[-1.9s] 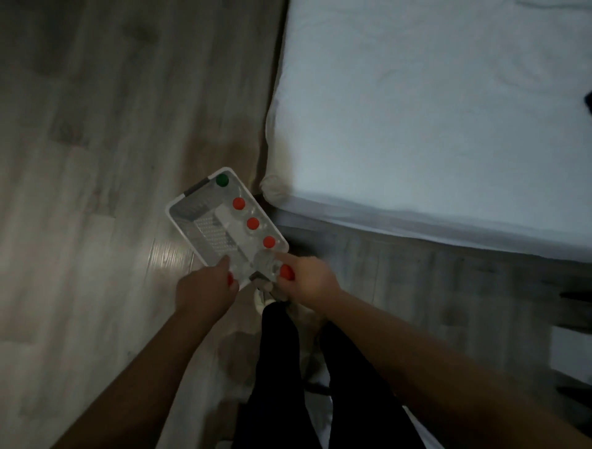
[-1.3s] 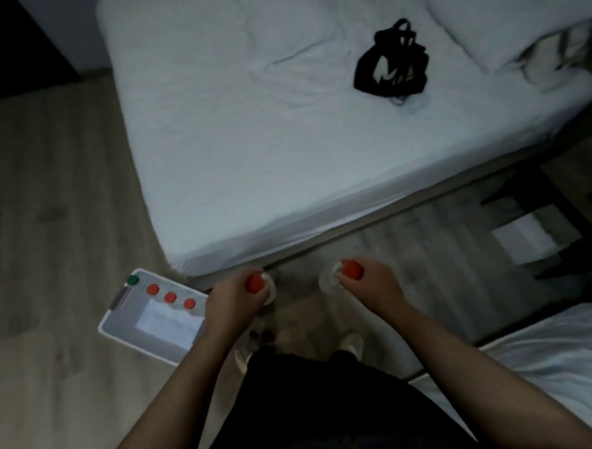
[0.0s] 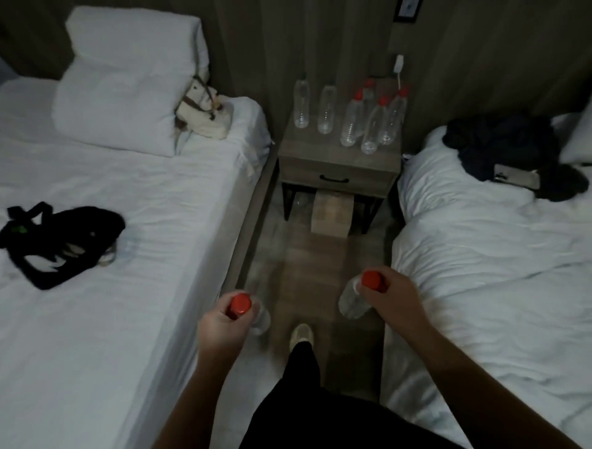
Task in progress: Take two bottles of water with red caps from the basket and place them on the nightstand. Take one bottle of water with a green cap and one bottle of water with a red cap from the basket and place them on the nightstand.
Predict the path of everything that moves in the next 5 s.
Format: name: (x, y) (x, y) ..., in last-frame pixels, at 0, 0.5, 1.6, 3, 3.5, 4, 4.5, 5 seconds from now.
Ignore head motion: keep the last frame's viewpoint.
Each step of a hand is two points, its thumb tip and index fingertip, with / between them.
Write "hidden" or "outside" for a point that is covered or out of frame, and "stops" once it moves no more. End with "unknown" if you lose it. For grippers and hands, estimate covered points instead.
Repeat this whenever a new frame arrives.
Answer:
red-capped water bottle: (252, 313) (291, 203) (355, 137) stops
red-capped water bottle: (358, 295) (369, 212) (400, 129) (393, 132) stops
left hand: (260, 306)/(251, 297) (300, 183)/(297, 172) (373, 110)/(367, 108) (327, 168)/(311, 167) (281, 278)/(260, 286) (242, 417)/(216, 435) outside outside
right hand: (356, 286)/(361, 276) (370, 187)/(375, 180) (403, 102)/(409, 104) (368, 158)/(366, 157) (317, 204)/(309, 192) (238, 312)/(221, 301) (160, 448)/(141, 435) outside

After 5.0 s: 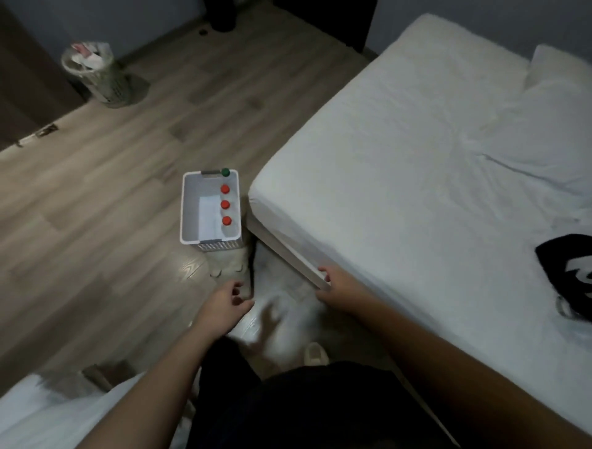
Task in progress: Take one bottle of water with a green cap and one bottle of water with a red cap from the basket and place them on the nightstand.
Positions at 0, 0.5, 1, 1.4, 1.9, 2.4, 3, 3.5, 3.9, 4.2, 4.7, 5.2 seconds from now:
green-capped water bottle: (226, 179) (226, 179) (226, 179) (227, 180) (204, 163) (139, 137) (159, 222) (233, 353) outside outside outside outside
red-capped water bottle: (226, 194) (226, 194) (226, 194) (225, 195) (211, 181) (180, 172) (204, 264) outside outside outside outside outside
left hand: (254, 302)/(244, 286) (171, 206)/(173, 195) (216, 185)/(219, 167) (228, 180)/(232, 172) (208, 162)/(207, 157) (140, 136)/(146, 133) (156, 224)/(167, 218) (234, 373)/(250, 355) outside outside outside outside
right hand: (315, 293)/(320, 267) (200, 219)/(217, 214) (218, 190)/(229, 191) (221, 191)/(230, 189) (207, 173)/(214, 173) (173, 168)/(182, 160) (201, 262)/(205, 250) outside outside outside outside outside

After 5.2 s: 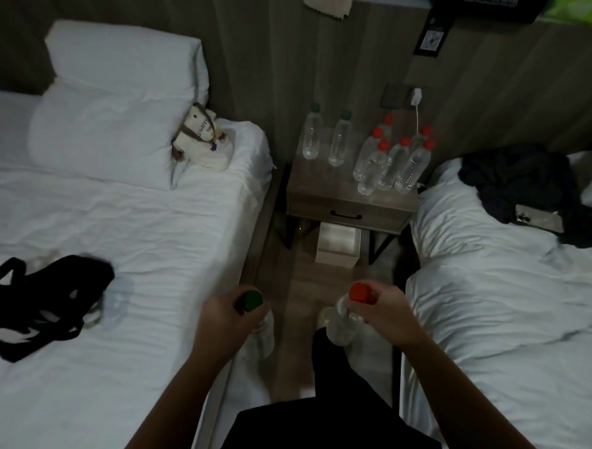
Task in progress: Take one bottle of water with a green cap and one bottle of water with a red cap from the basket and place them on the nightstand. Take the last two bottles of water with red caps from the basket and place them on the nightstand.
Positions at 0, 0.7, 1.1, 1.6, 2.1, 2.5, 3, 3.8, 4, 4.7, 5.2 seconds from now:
green-capped water bottle: (260, 325) (310, 190) (308, 154) (301, 128) (303, 131) (306, 132) (303, 141) (303, 141) (303, 141) hidden hidden
red-capped water bottle: (347, 316) (368, 183) (351, 166) (335, 145) (325, 144) (323, 140) (323, 142) (323, 142) (323, 142) hidden hidden
left hand: (268, 305)/(262, 297) (317, 172)/(309, 167) (315, 138)/(310, 134) (308, 117)/(306, 110) (309, 117)/(307, 115) (311, 119)/(311, 118) (300, 141)/(294, 135) (330, 200)/(311, 196) (326, 219)/(304, 216) outside outside
right hand: (346, 305)/(348, 294) (370, 166)/(372, 154) (351, 144)/(354, 138) (332, 123)/(338, 121) (322, 125)/(327, 121) (323, 120)/(324, 119) (329, 130)/(333, 128) (350, 194)/(342, 194) (336, 207)/(326, 207) outside/(256, 444) outside

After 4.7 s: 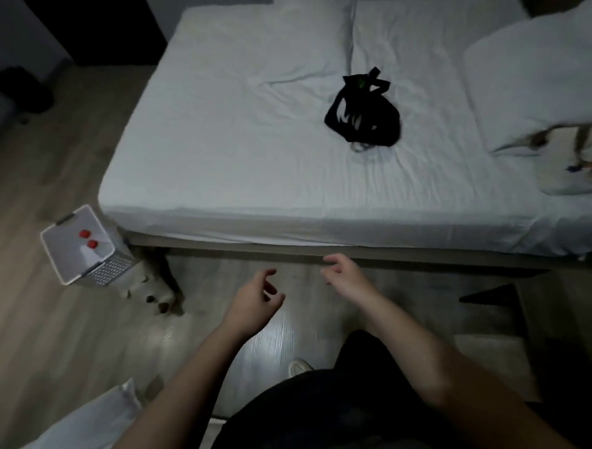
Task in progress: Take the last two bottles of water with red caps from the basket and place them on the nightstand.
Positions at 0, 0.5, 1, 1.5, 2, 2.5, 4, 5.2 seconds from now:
red-capped water bottle: (91, 239) (91, 239) (91, 239) (91, 239) (91, 239) (91, 239) (25, 253) (340, 241)
red-capped water bottle: (98, 249) (98, 249) (98, 249) (98, 249) (98, 249) (97, 248) (94, 282) (367, 327)
left hand: (284, 291)/(276, 267) (191, 273)/(182, 256) (98, 266)/(86, 260) (26, 249)/(26, 245) (51, 239)/(54, 228) (91, 236)/(98, 227) (30, 250)/(29, 243) (344, 246)/(361, 235)
right hand: (320, 271)/(322, 262) (247, 253)/(251, 242) (141, 225)/(145, 216) (64, 230)/(76, 217) (63, 239)/(78, 230) (88, 243)/(99, 239) (79, 276)/(90, 272) (375, 321)/(386, 325)

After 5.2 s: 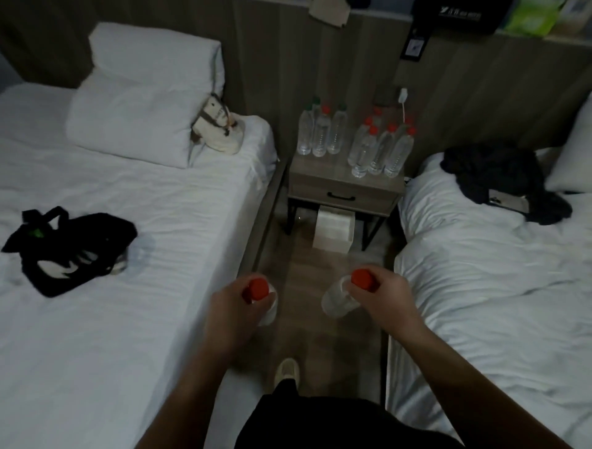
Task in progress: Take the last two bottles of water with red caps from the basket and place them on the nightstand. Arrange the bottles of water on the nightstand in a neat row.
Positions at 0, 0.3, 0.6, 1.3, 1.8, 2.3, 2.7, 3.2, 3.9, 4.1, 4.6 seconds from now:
red-capped water bottle: (264, 302) (270, 258) (290, 227) (328, 155) (322, 139) (319, 134) (314, 140) stops
red-capped water bottle: (345, 295) (347, 262) (353, 237) (368, 158) (352, 143) (341, 141) stops
left hand: (274, 297)/(265, 279) (280, 249)/(275, 237) (300, 212)/(295, 202) (338, 138)/(332, 132) (330, 123)/(326, 119) (328, 117)/(326, 116) (323, 123)/(320, 122) (317, 108)/(313, 112) (320, 105)/(318, 101) (318, 105)/(316, 105) (321, 100)/(318, 102)
right hand: (345, 286)/(351, 277) (346, 246)/(349, 239) (351, 218)/(355, 213) (368, 140)/(368, 136) (349, 124)/(353, 123) (339, 121)/(344, 123) (340, 123)/(346, 123) (344, 107)/(348, 111) (338, 108)/(341, 105) stops

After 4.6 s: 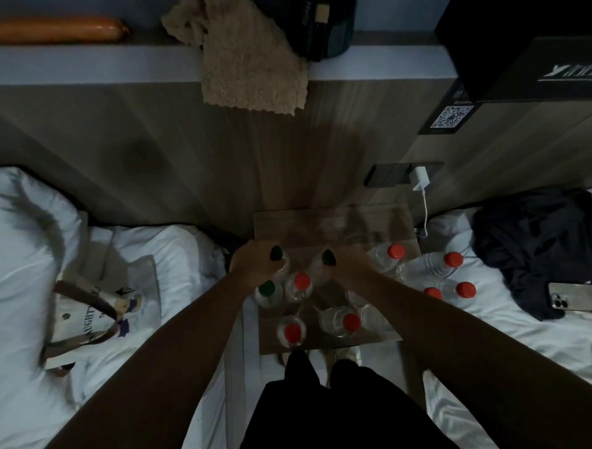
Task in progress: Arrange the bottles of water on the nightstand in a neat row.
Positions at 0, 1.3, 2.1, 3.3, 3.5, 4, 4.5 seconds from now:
green-capped water bottle: (269, 293) (269, 293) (270, 294) (269, 290) (279, 279) (314, 213) (314, 198)
red-capped water bottle: (299, 287) (299, 287) (299, 287) (299, 287) (305, 273) (337, 214) (333, 197)
green-capped water bottle: (278, 260) (262, 201) stops
green-capped water bottle: (323, 266) (284, 200) stops
left hand: (286, 259)/(280, 254) (267, 189)/(259, 183) (266, 196)/(257, 184) (282, 289)/(272, 280) (292, 277)/(282, 271) (326, 209)/(317, 202) (318, 187)/(314, 169)
right hand: (322, 265)/(325, 257) (279, 190)/(282, 180) (265, 296)/(254, 286) (298, 300)/(290, 278) (301, 273)/(297, 259) (333, 210)/(335, 196) (331, 189)/(334, 175)

